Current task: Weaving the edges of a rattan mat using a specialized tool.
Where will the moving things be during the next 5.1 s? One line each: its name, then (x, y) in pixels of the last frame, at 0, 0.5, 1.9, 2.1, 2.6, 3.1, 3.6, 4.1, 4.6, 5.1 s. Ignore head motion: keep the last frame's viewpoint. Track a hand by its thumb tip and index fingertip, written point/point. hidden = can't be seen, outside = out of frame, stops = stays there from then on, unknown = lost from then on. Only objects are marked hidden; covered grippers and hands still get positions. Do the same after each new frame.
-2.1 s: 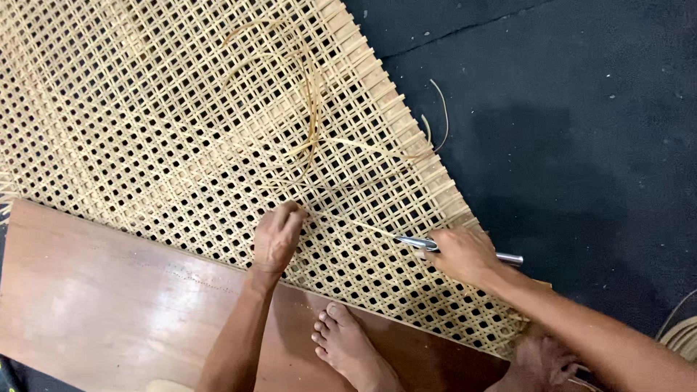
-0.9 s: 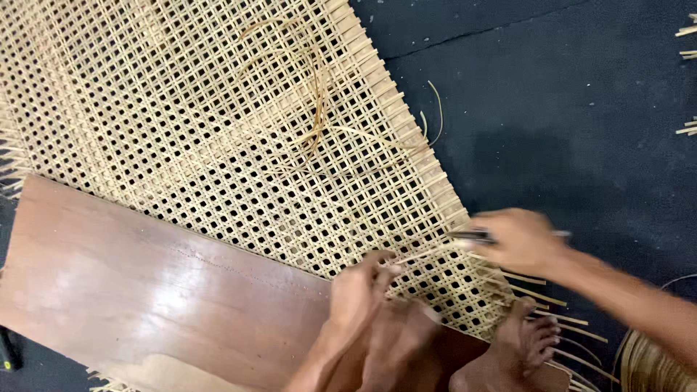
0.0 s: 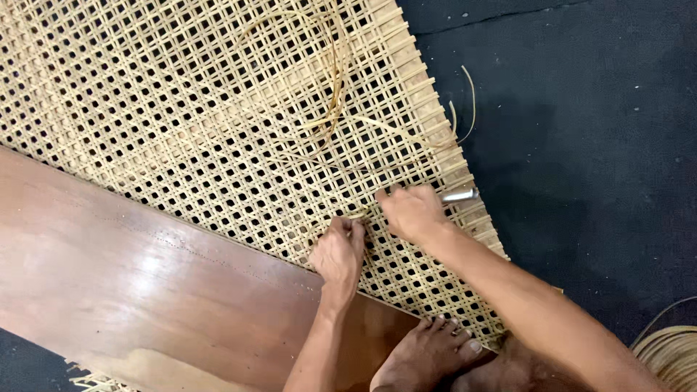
pointed metal weaving tool: (427, 200) (413, 211) (467, 219) (433, 224) (468, 250) (477, 226) (483, 226) (468, 232) (448, 226) (511, 257)
thin rattan strand: (362, 217) (377, 210) (392, 222) (390, 221) (430, 243) (395, 235) (406, 227) (392, 229) (409, 227) (450, 243)
left hand: (354, 225)/(353, 234) (368, 224)/(369, 221) (382, 226)/(376, 230) (380, 222)/(370, 217) (422, 240)/(419, 234) (391, 250)/(393, 239) (406, 234)/(397, 223) (401, 240)/(383, 224) (406, 242)/(401, 223) (406, 228)/(405, 211)
right hand: (395, 216)/(397, 220) (392, 215)/(392, 207) (427, 226)/(427, 213) (402, 227)/(409, 212) (452, 260)/(452, 263) (441, 237)/(439, 227) (443, 232)/(446, 219) (434, 246)/(441, 253) (422, 230)/(428, 223) (487, 268)/(486, 246)

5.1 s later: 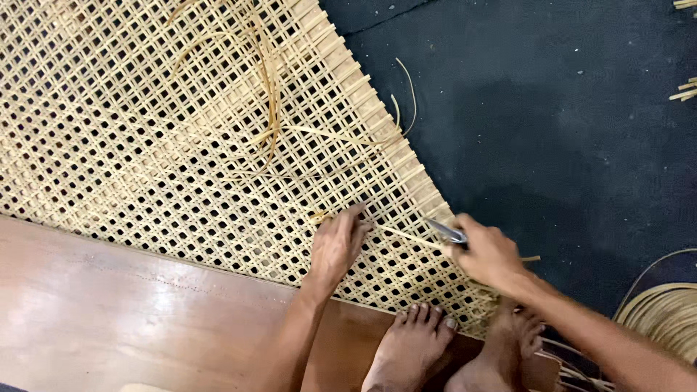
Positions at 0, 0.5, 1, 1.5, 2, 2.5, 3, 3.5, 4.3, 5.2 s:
pointed metal weaving tool: (470, 242) (410, 229) (504, 277) (490, 234) (453, 214) (446, 235) (551, 279) (480, 227) (456, 235) (508, 228)
thin rattan strand: (412, 236) (345, 222) (407, 240) (392, 252) (389, 242) (403, 234) (486, 273) (403, 249) (424, 237) (437, 251)
left hand: (368, 227)/(364, 211) (324, 219)/(323, 212) (342, 224)/(338, 214) (377, 264)/(373, 277) (374, 253)/(377, 262) (379, 229)/(376, 227) (443, 263)/(455, 263) (438, 291)/(443, 294) (401, 238)/(396, 237) (413, 266)/(407, 275)
right hand: (448, 256)/(446, 234) (384, 242)/(396, 243) (477, 283)/(471, 275) (450, 239)/(439, 228) (419, 231)/(414, 225) (420, 243)/(429, 242) (515, 284)/(514, 270) (441, 236)/(438, 234) (430, 245)/(438, 236) (468, 236)/(461, 226)

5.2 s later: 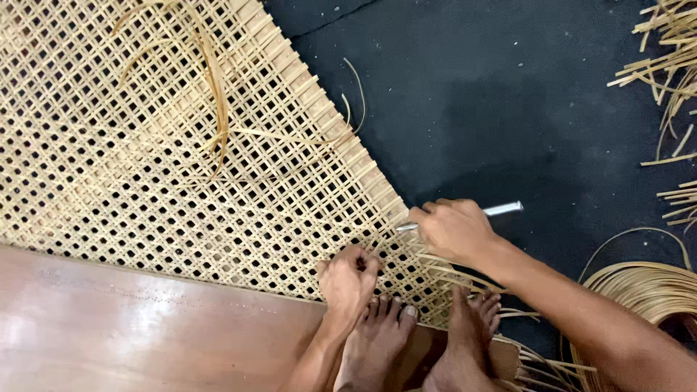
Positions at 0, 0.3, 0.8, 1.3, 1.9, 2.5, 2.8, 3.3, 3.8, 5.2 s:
pointed metal weaving tool: (460, 217) (457, 217) (446, 222) (468, 229) (455, 237) (506, 194) (338, 217) (279, 194) (348, 236) (228, 172)
thin rattan strand: (387, 242) (385, 241) (395, 237) (410, 229) (410, 237) (425, 235) stops
thin rattan strand: (198, 180) (198, 180) (198, 180) (198, 180) (198, 180) (189, 182) (232, 179) (239, 187) (283, 232) (175, 194)
left hand: (372, 260)/(368, 269) (370, 256)/(368, 265) (382, 240)/(377, 245) (382, 240)/(384, 231) (389, 248)/(397, 229) (197, 203)/(185, 184) (215, 194)/(222, 188) (221, 196)/(224, 196) (201, 244)/(204, 255) (165, 211)/(172, 216)
right hand: (423, 227)/(416, 217) (424, 228)/(416, 218) (410, 232)/(417, 220) (447, 242)/(447, 239) (419, 240)/(428, 242) (465, 217)/(477, 202) (321, 227)/(294, 217) (263, 198)/(239, 185) (318, 224)/(307, 218) (204, 191)/(204, 180)

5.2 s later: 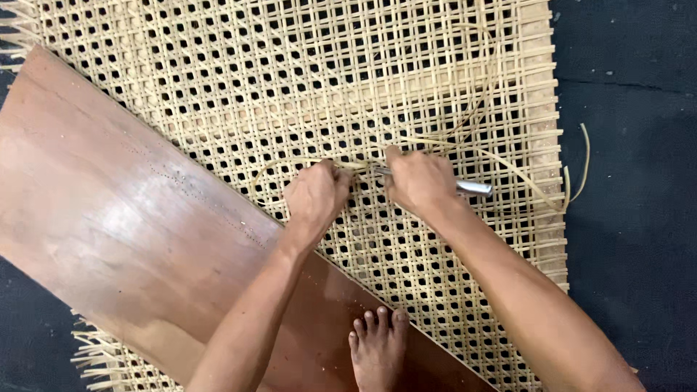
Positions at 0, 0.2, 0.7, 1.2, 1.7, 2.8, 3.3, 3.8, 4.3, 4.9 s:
pointed metal weaving tool: (431, 180) (453, 194) (420, 187) (429, 199) (462, 205) (460, 208) (437, 216) (430, 194) (458, 227) (474, 210)
thin rattan strand: (351, 164) (350, 155) (356, 152) (390, 186) (376, 186) (369, 176) (384, 170) (380, 183) (405, 199) (383, 182)
left hand: (344, 181)/(342, 187) (359, 182)/(359, 177) (356, 184)/(361, 187) (392, 202)/(397, 198) (364, 200)/(365, 202) (366, 199)/(368, 201) (388, 197)/(387, 198) (357, 185)/(356, 177) (349, 193)/(349, 185) (384, 212)/(378, 220)
right hand: (396, 184)/(395, 171) (406, 186)/(420, 178) (390, 179)/(400, 165) (405, 204)/(404, 208) (429, 202)/(421, 194) (421, 204)/(419, 198) (403, 203)/(417, 195) (399, 191)/(405, 178) (428, 222)/(431, 226) (439, 210)/(428, 201)

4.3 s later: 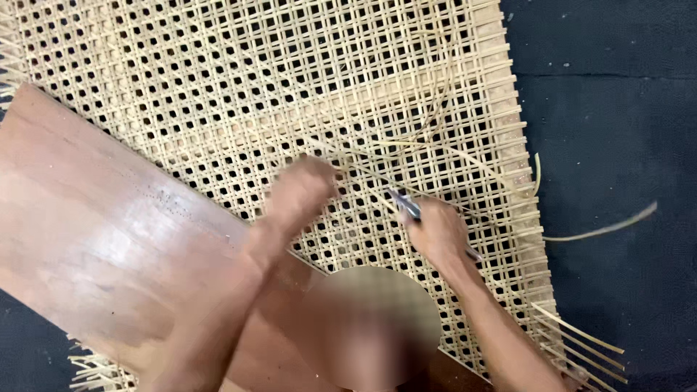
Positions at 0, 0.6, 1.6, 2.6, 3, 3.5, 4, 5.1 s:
pointed metal weaving tool: (435, 224) (449, 207) (420, 208) (417, 203) (504, 278) outside (466, 260) (439, 222)
thin rattan strand: (381, 201) (359, 187) (364, 180) (362, 187) (410, 221) (463, 287) (421, 246) (380, 193)
left hand: (326, 199)/(326, 192) (362, 215)/(357, 223) (381, 202)/(379, 202) (344, 193)/(330, 191) (338, 167)/(330, 156) (386, 193)/(384, 184) (418, 272)/(385, 238) (387, 225)/(384, 212)
right hand: (405, 221)/(410, 226) (415, 209)/(404, 202) (395, 207)/(401, 200) (387, 208)/(398, 208) (469, 272)/(470, 267) (366, 310)/(364, 324) (438, 261)/(444, 265) (413, 221)/(419, 215)

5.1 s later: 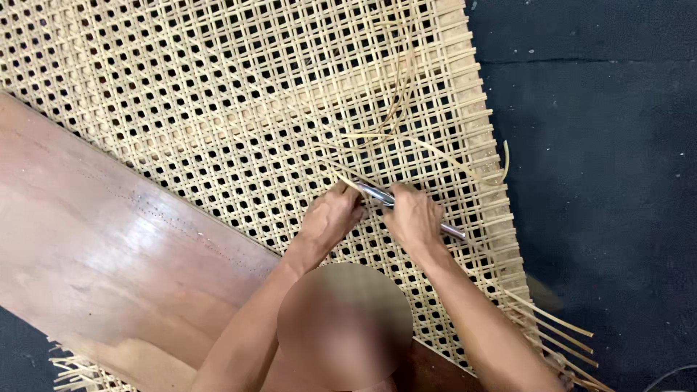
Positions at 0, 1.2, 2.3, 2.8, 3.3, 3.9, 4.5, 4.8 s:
pointed metal weaving tool: (409, 209) (462, 228) (441, 228) (479, 237) (472, 225) (447, 235) (508, 270) (461, 223)
thin rattan strand: (351, 183) (349, 198) (401, 220) (384, 217) (388, 219) (402, 224) (431, 234) (396, 211)
left hand: (358, 214)/(356, 202) (373, 212)/(368, 213) (376, 225)/(390, 213) (385, 236)/(382, 241) (385, 232)/(384, 236) (394, 227)/(392, 227) (360, 217)/(362, 211) (353, 193)/(363, 182)
right hand: (384, 210)/(391, 203) (418, 226)/(421, 217) (422, 234)/(424, 241) (439, 240)/(439, 232) (430, 230)/(431, 223) (419, 231)/(423, 218) (476, 245)/(473, 247) (434, 229)/(439, 240)

